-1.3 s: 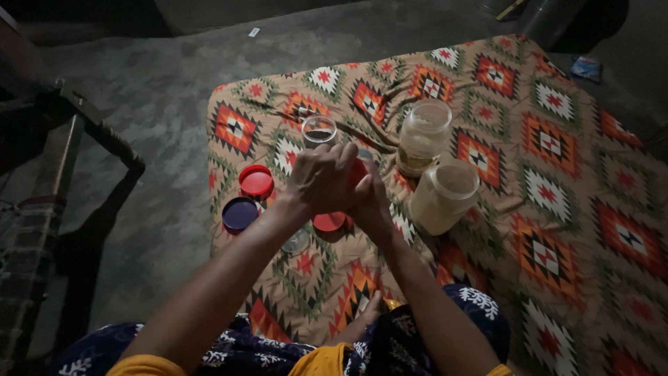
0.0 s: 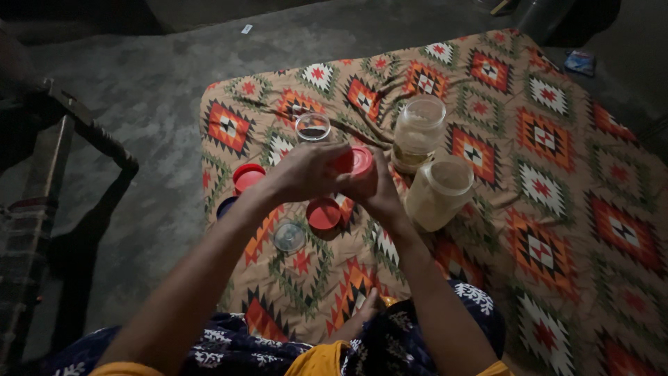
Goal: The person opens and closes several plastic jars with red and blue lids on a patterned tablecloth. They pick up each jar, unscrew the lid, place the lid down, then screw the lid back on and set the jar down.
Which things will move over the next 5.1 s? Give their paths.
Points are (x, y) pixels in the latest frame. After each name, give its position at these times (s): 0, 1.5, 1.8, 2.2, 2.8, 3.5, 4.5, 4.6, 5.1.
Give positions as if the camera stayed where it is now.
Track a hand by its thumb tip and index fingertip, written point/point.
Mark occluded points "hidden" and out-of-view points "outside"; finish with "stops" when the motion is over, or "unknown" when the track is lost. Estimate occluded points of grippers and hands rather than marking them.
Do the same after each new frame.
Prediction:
small red lid: (354, 162) (347, 163) (345, 164) (346, 165) (343, 167) (341, 170) (343, 171) stops
left hand: (350, 178)/(349, 156) (353, 183)/(347, 162) (354, 184)/(348, 159) (354, 186)/(347, 158) (358, 179)/(348, 156) (351, 193)/(348, 169) (354, 188)/(356, 166) (351, 190)/(351, 161) (358, 183)/(359, 154)
right hand: (342, 183)/(354, 154) (330, 191)/(345, 158) (326, 193)/(351, 159) (326, 195)/(349, 158) (335, 189)/(343, 160) (331, 201)/(345, 159) (328, 191)/(352, 153) (325, 193)/(355, 156) (334, 182)/(354, 152)

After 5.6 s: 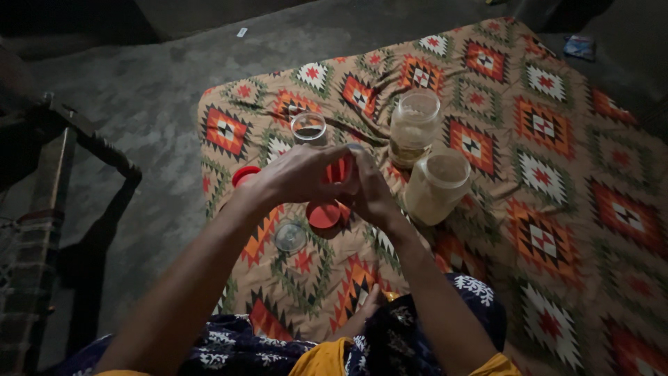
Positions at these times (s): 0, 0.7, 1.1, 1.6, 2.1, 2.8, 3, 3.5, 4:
small red lid: (337, 169) hidden hidden (315, 156) (299, 166) (302, 185) (302, 185) (276, 196) (273, 203)
small clear plastic jar: hidden hidden (353, 173) (354, 163) (342, 165) (336, 173) (334, 172) (334, 173) (352, 181)
left hand: (348, 190)/(347, 162) (355, 175)/(353, 149) (355, 169)/(347, 132) (301, 154)/(308, 123) (291, 180)/(298, 159) (311, 203)/(300, 197) (308, 202)/(304, 192) (273, 202)/(272, 197) (267, 210)/(264, 209)
right hand: (330, 191)/(344, 150) (340, 189)/(363, 148) (334, 188)/(353, 149) (338, 179)/(360, 143) (336, 180)/(346, 155) (336, 187)/(342, 174) (336, 186)/(344, 165) (334, 188)/(342, 171) (347, 197)/(356, 186)

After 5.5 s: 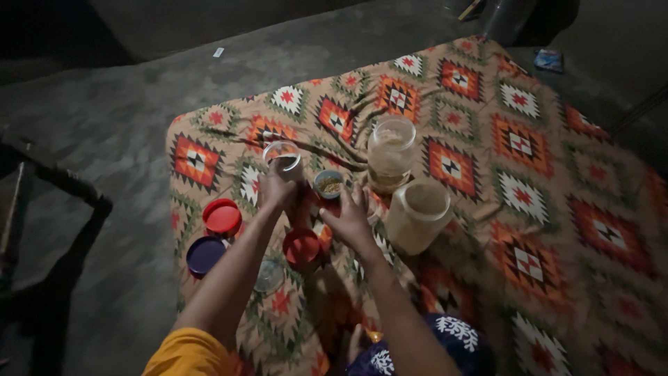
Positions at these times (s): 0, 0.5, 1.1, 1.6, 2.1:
clear jar with dark contents: (284, 167) (296, 156) (341, 142) stops
left hand: (291, 185)/(278, 158) (299, 162)/(290, 166) (344, 155)/(335, 149) (329, 179)/(317, 143) (337, 171)/(327, 140)
right hand: (321, 214)/(343, 181) (321, 210)/(334, 186) (324, 211)/(337, 188) (333, 201)/(348, 170) (352, 186)/(369, 148)

